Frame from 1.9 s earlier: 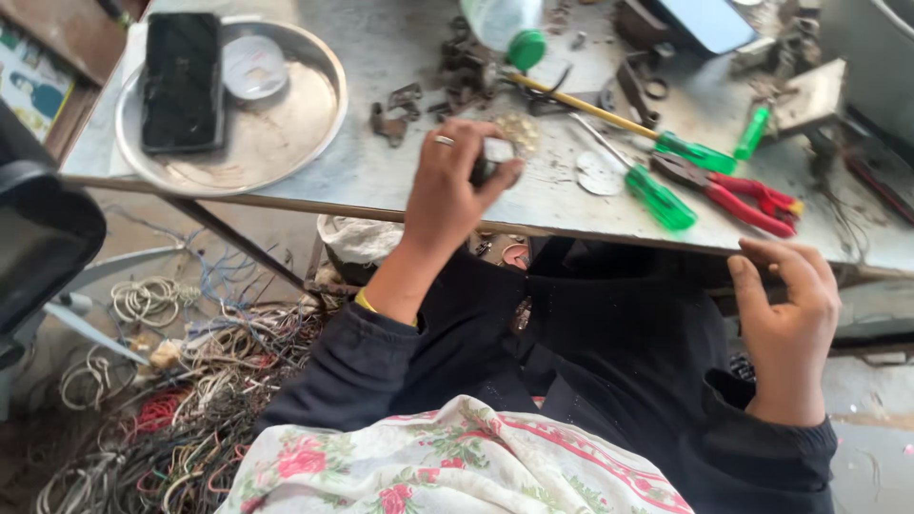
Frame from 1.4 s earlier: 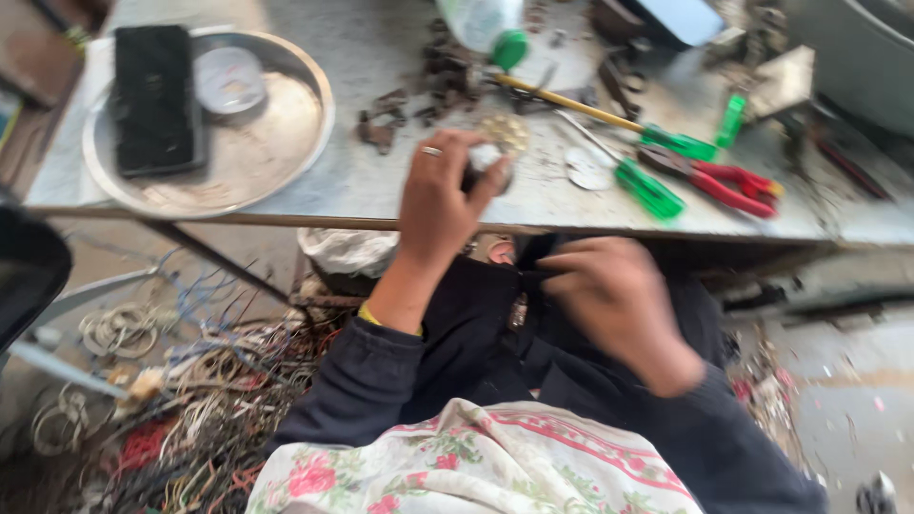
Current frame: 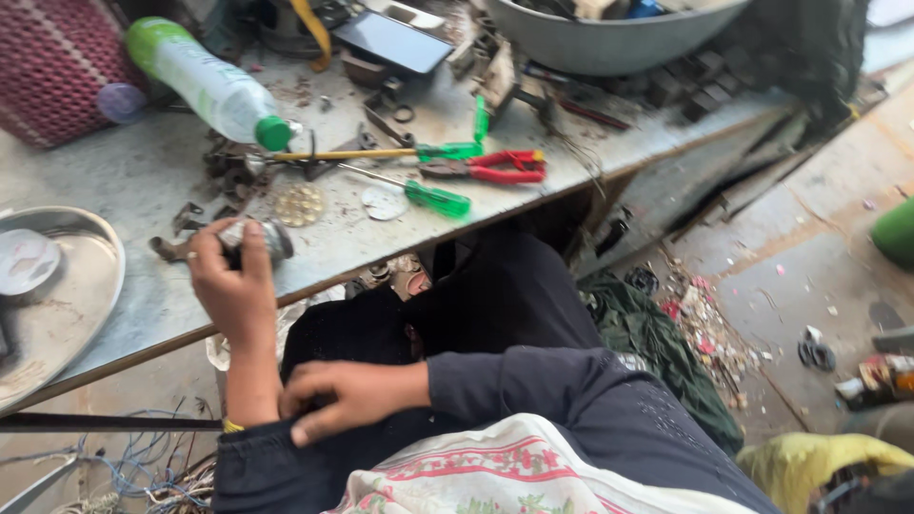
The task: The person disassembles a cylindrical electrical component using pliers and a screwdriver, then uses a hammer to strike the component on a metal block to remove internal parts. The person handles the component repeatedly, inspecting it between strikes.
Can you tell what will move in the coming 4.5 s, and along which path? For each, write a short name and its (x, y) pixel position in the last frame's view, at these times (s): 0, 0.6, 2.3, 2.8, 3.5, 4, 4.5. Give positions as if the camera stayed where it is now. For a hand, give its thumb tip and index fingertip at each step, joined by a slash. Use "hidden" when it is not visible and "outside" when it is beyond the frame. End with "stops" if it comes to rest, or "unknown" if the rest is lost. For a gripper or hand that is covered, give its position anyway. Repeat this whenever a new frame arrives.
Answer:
cylindrical metal gauge with blue face: (254, 241) (272, 247) (275, 240) (279, 237) (281, 234) (253, 258) (258, 258)
black smartphone with blank screen: (393, 43) (393, 43) (393, 43) (395, 34) (93, 168) (46, 223) (42, 256)
hexagonal metal block: (366, 67) (366, 67) (366, 67) (366, 67) (366, 67) (366, 67) (344, 49)
left hand: (256, 226)/(241, 227) (275, 234)/(260, 231) (276, 224)/(263, 222) (283, 222)/(266, 217) (294, 226)/(272, 214) (269, 242)/(246, 226) (253, 243)/(240, 232)
right hand: (296, 436)/(284, 419) outside unknown

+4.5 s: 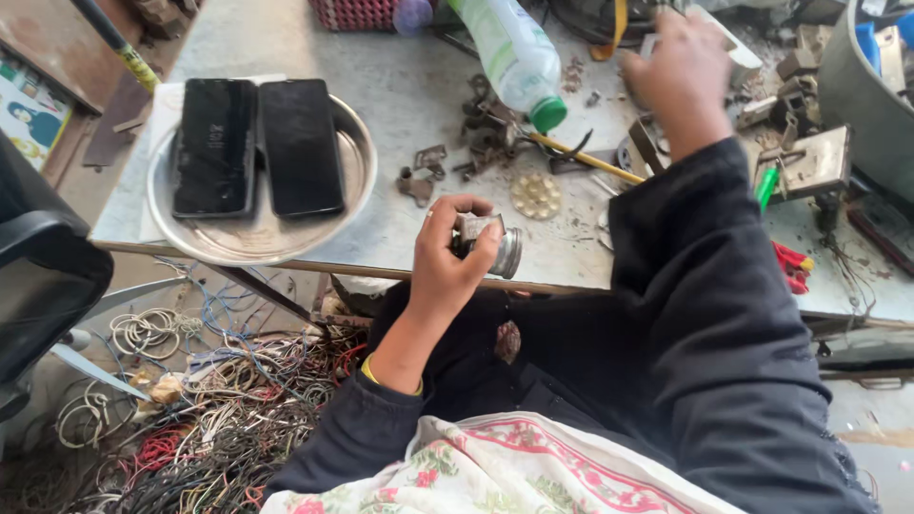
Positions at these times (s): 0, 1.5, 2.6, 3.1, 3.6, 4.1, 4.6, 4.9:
cylindrical metal gauge with blue face: (487, 244) (509, 248) (510, 247) (512, 249) (546, 269) (538, 258) (513, 217) (581, 154)
hexagonal metal block: (650, 60) (566, 99) (566, 99) (566, 99) (567, 98) (598, 146) (641, 183) (641, 183)
long screwdriver with yellow shaft: (603, 166) (635, 165) (662, 67) stops
flat dark metal bracket: (586, 160) (586, 160) (586, 160) (580, 163) (694, 159) stops
bent metal bracket: (644, 146) (644, 146) (625, 135) (667, 129) stops
round dimpled reflector disc: (536, 194) (536, 194) (536, 194) (536, 194) (536, 194) (502, 157) stops
black ring: (571, 151) (571, 151) (571, 151) (571, 151) (571, 151) (511, 152) (503, 160) (503, 160)
left hand: (492, 229)/(483, 211) (518, 230)/(511, 222) (518, 232)/(509, 221) (522, 235)/(516, 225) (558, 245)/(565, 226) (539, 222)/(521, 173) (503, 187)/(517, 186) (576, 132)/(578, 130)
right hand: (605, 52)/(639, 2) (652, 185)/(658, 161) (620, 146)/(630, 141) (579, 173)/(579, 145) (585, 138)/(576, 98) (618, 193)/(601, 172) (786, 240)/(787, 222) outside

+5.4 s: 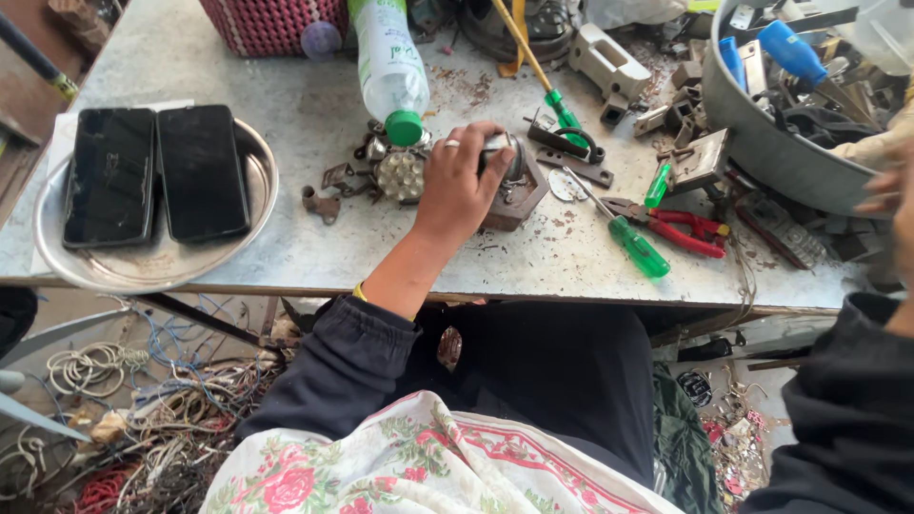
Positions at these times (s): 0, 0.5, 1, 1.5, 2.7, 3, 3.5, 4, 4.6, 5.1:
cylindrical metal gauge with blue face: (500, 157) (502, 161) (506, 161) (502, 159) (508, 170) (502, 170) stops
claw hammer: (755, 153) (634, 172) (636, 185) (559, 206) (626, 189) (686, 191) (646, 213) (602, 222) (612, 223) (610, 224)
left hand: (508, 150)/(494, 132) (497, 138)/(491, 135) (503, 140)/(494, 136) (511, 143)/(491, 136) (499, 153)/(489, 123) (502, 157)/(490, 129) (515, 169)/(493, 140) (517, 204)/(501, 181) (518, 207)/(501, 159) (515, 201)/(498, 142)
right hand: (837, 168)/(848, 169) (625, 237)/(654, 164) (625, 250)/(652, 182) (575, 255)/(585, 202) (607, 253)/(611, 226) (658, 253)/(684, 222) (622, 255)/(660, 198) (592, 254)/(625, 204) (603, 255)/(620, 209) (602, 255)/(620, 209)

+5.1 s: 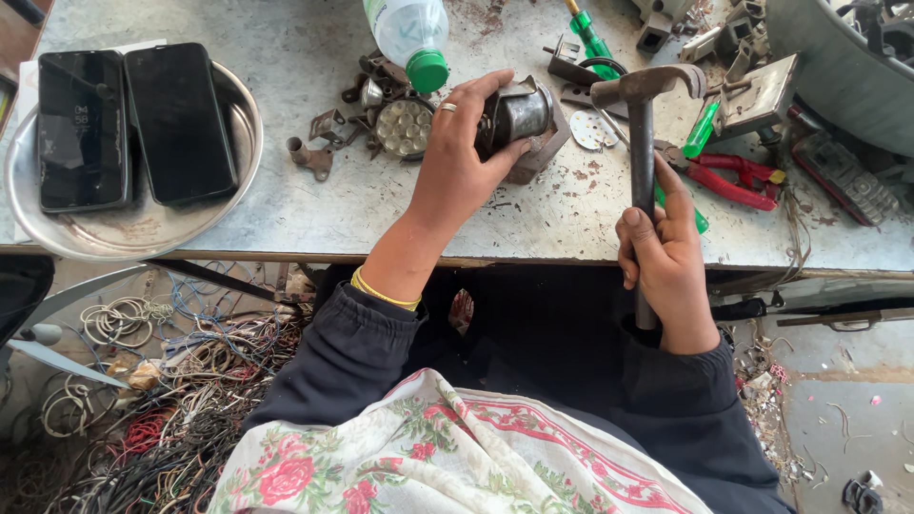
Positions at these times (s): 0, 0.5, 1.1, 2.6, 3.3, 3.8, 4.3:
cylindrical metal gauge with blue face: (516, 117) (519, 112) (495, 103) (436, 74) (497, 91) (527, 100) (525, 99)
claw hammer: (643, 174) (641, 173) (637, 174) (637, 177) (636, 177) (661, 154) (694, 84)
left hand: (531, 148)/(511, 76) (531, 148)/(524, 117) (511, 120)/(489, 75) (390, 63)/(440, 57) (531, 121)/(479, 35) (554, 133)/(496, 40) (555, 129)/(485, 32)
right hand: (631, 210)/(655, 155) (629, 211)/(653, 155) (626, 213)/(649, 158) (627, 212)/(647, 154) (629, 211)/(647, 155) (647, 209)/(688, 134) (698, 174)/(710, 119)

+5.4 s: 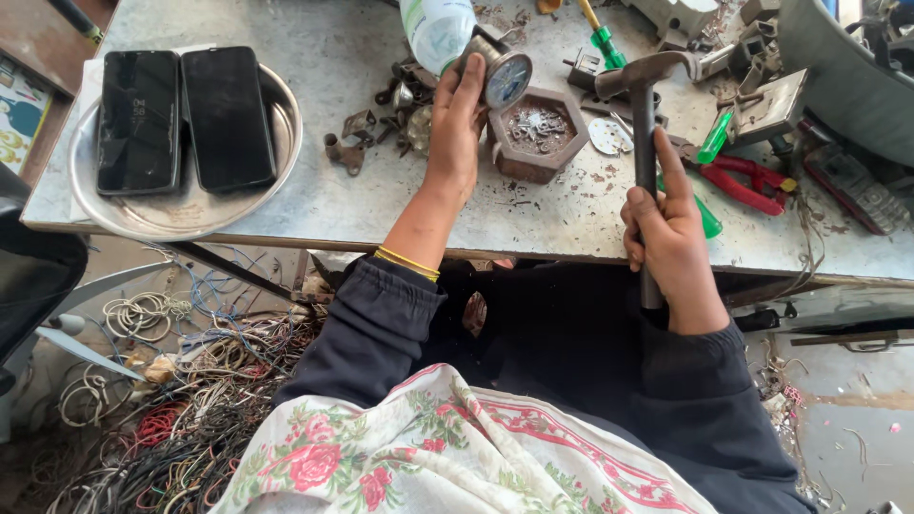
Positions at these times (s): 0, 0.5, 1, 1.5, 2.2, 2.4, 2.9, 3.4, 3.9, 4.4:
cylindrical metal gauge with blue face: (496, 71) (548, 95) (534, 106) (539, 105) (545, 102) (542, 100) (529, 80) (496, 70) (480, 62) (514, 69)
claw hammer: (646, 160) (640, 161) (639, 160) (610, 135) (839, 191) (628, 127) (664, 146) (661, 149) (650, 150) (646, 158)
left hand: (473, 67)/(491, 60) (563, 130)/(532, 42) (547, 143)/(527, 79) (555, 138)/(536, 73) (555, 139)/(537, 76) (554, 134)/(537, 72) (531, 97)/(524, 65) (465, 59)/(492, 52) (440, 49)/(479, 49) (514, 92)/(506, 64)
right hand: (633, 194)/(662, 133) (627, 197)/(656, 136) (628, 207)/(660, 140) (625, 197)/(632, 122) (699, 173)/(753, 85) (630, 181)/(647, 109) (644, 189)/(680, 130) (642, 196)/(678, 139) (636, 198)/(667, 138) (635, 203)/(667, 144)

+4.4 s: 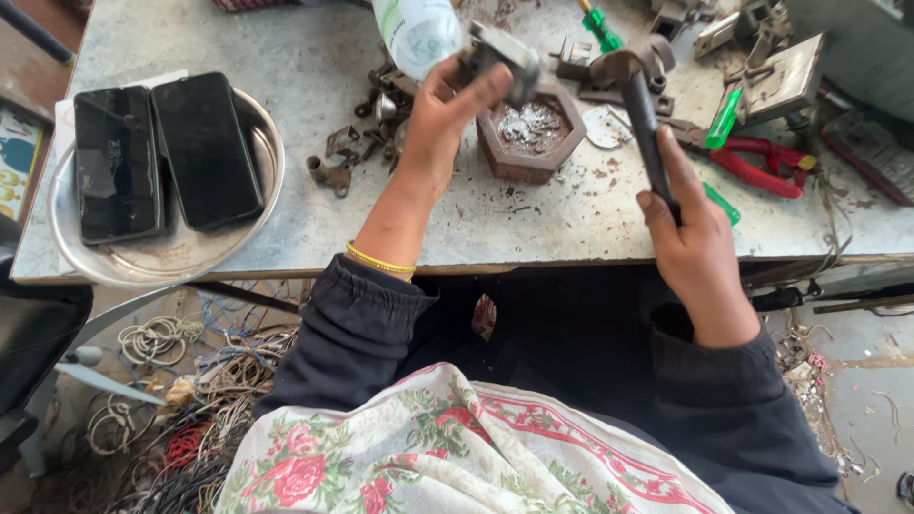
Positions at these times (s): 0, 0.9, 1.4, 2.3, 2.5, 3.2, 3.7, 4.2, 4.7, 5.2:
cylindrical metal gauge with blue face: (501, 64) (549, 111) (551, 106) (527, 84) (529, 84) (487, 97) (486, 115) (391, 89) (329, 91) (360, 90)
claw hammer: (650, 146) (764, 118) (712, 138) (647, 163) (637, 154) (637, 176) stops
green screwdriver with steel shaft: (697, 183) (697, 183) (697, 183) (697, 183) (697, 183) (684, 182) (718, 204) (698, 200) stops
left hand: (504, 91)/(492, 59) (566, 145)/(536, 82) (567, 145)/(536, 80) (542, 105)/(513, 48) (522, 89)/(511, 36) (448, 63)/(499, 65) (462, 72)/(491, 58) (345, 67)/(397, 62) (285, 88)/(325, 53) (313, 72)/(363, 52)
right hand: (642, 195)/(672, 130) (719, 199)/(744, 119) (768, 202)/(806, 136) (657, 215)/(657, 156) (650, 203)/(641, 150) (679, 204)/(697, 179) (730, 220)/(735, 190) (705, 223)/(713, 191) (704, 224)/(714, 192) (767, 256)/(775, 228)

